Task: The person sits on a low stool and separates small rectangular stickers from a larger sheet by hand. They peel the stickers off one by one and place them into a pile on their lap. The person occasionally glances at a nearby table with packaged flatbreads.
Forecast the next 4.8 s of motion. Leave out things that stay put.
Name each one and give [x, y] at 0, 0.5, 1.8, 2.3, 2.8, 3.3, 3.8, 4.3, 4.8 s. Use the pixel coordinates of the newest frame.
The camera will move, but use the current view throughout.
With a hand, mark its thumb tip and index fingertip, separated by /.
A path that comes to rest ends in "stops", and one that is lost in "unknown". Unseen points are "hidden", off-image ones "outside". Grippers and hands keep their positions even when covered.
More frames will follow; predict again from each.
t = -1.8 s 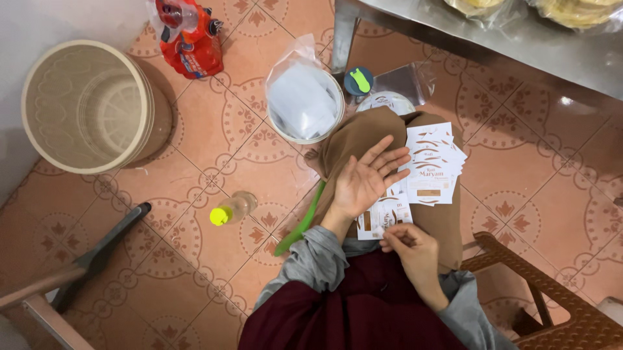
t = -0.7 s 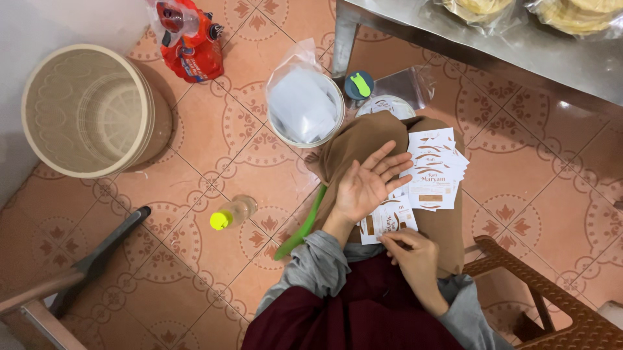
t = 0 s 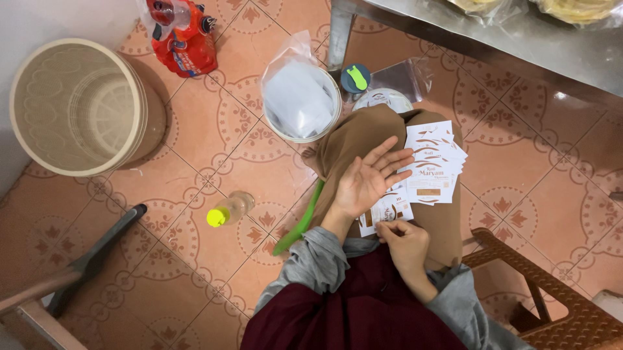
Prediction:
left hand: [355, 155]/[395, 138] [360, 159]/[399, 142] [347, 153]/[383, 136] stops
right hand: [379, 224]/[380, 225] [378, 219]/[380, 222] [372, 218]/[381, 218] [381, 222]/[382, 219] [367, 223]/[381, 205] [368, 224]/[383, 198] stops

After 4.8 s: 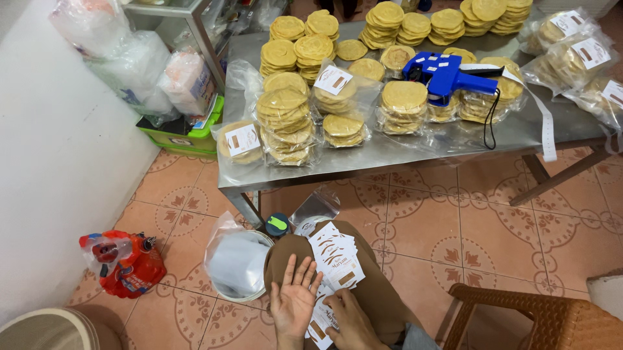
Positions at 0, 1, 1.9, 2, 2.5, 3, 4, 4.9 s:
single white sticker with brown print: [322, 328] [321, 327] [323, 330] [323, 329] [333, 319] [358, 272] [353, 276] [339, 280]
right hand: [327, 333]/[326, 303] [326, 331]/[322, 296] [322, 341]/[318, 303] [324, 337]/[319, 304] [342, 320]/[333, 287] [360, 276]/[365, 255] [363, 267]/[361, 253] [358, 277]/[358, 270]

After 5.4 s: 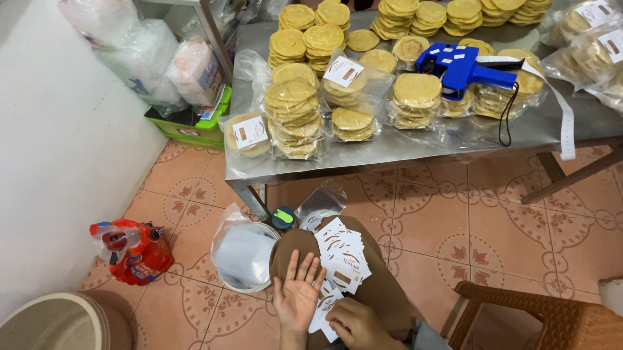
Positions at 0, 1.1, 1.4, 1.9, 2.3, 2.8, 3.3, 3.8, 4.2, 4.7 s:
large stack of white stickers: [342, 250] [342, 250] [342, 250] [342, 250] [342, 250] [342, 250] [342, 250] [336, 262] [339, 265] [356, 283]
small stack of white stickers: [325, 311] [325, 311] [325, 311] [325, 311] [325, 311] [325, 311] [314, 296] [316, 310] [312, 324] [306, 326]
left hand: [273, 275]/[297, 251] [274, 274]/[297, 251] [274, 275]/[296, 251] [272, 274]/[295, 250] [266, 274]/[290, 249] [286, 297]/[283, 273] [328, 299]/[295, 264] [319, 318]/[313, 298] [308, 329]/[308, 305] [363, 302]/[341, 271]
right hand: [331, 323]/[332, 320] [335, 321]/[335, 317] [335, 322]/[335, 318] [336, 320]/[334, 316] [339, 311]/[341, 307] [344, 312]/[346, 310] [369, 291]/[369, 286] [350, 279]/[358, 240] [350, 274]/[349, 255] [377, 293]/[378, 262]

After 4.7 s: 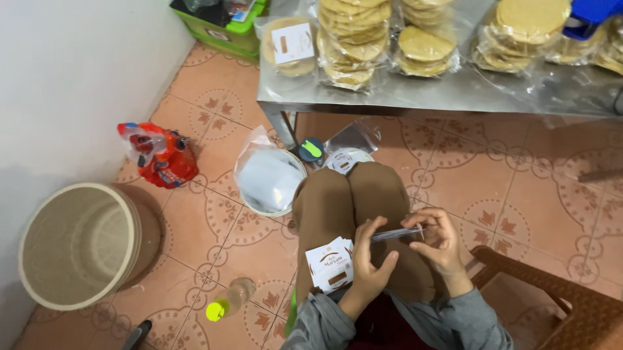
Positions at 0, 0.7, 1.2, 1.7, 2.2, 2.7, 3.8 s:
large stack of white stickers: [397, 233] [393, 240] [395, 241] [421, 216] [434, 190] [396, 176] [368, 151]
small stack of white stickers: [331, 264] [331, 264] [331, 264] [340, 266] [287, 271] [273, 172] [270, 138]
left hand: [397, 251]/[378, 215] [388, 243]/[380, 220] [396, 236]/[395, 221] [340, 265]/[333, 224] [286, 271]/[280, 257] [270, 169]/[269, 170] [292, 161]/[292, 153]
right hand: [410, 243]/[419, 212] [409, 246]/[412, 218] [412, 235]/[413, 213] [430, 224]/[435, 209] [442, 201]/[451, 188] [413, 188]/[415, 178] [356, 146]/[359, 146]

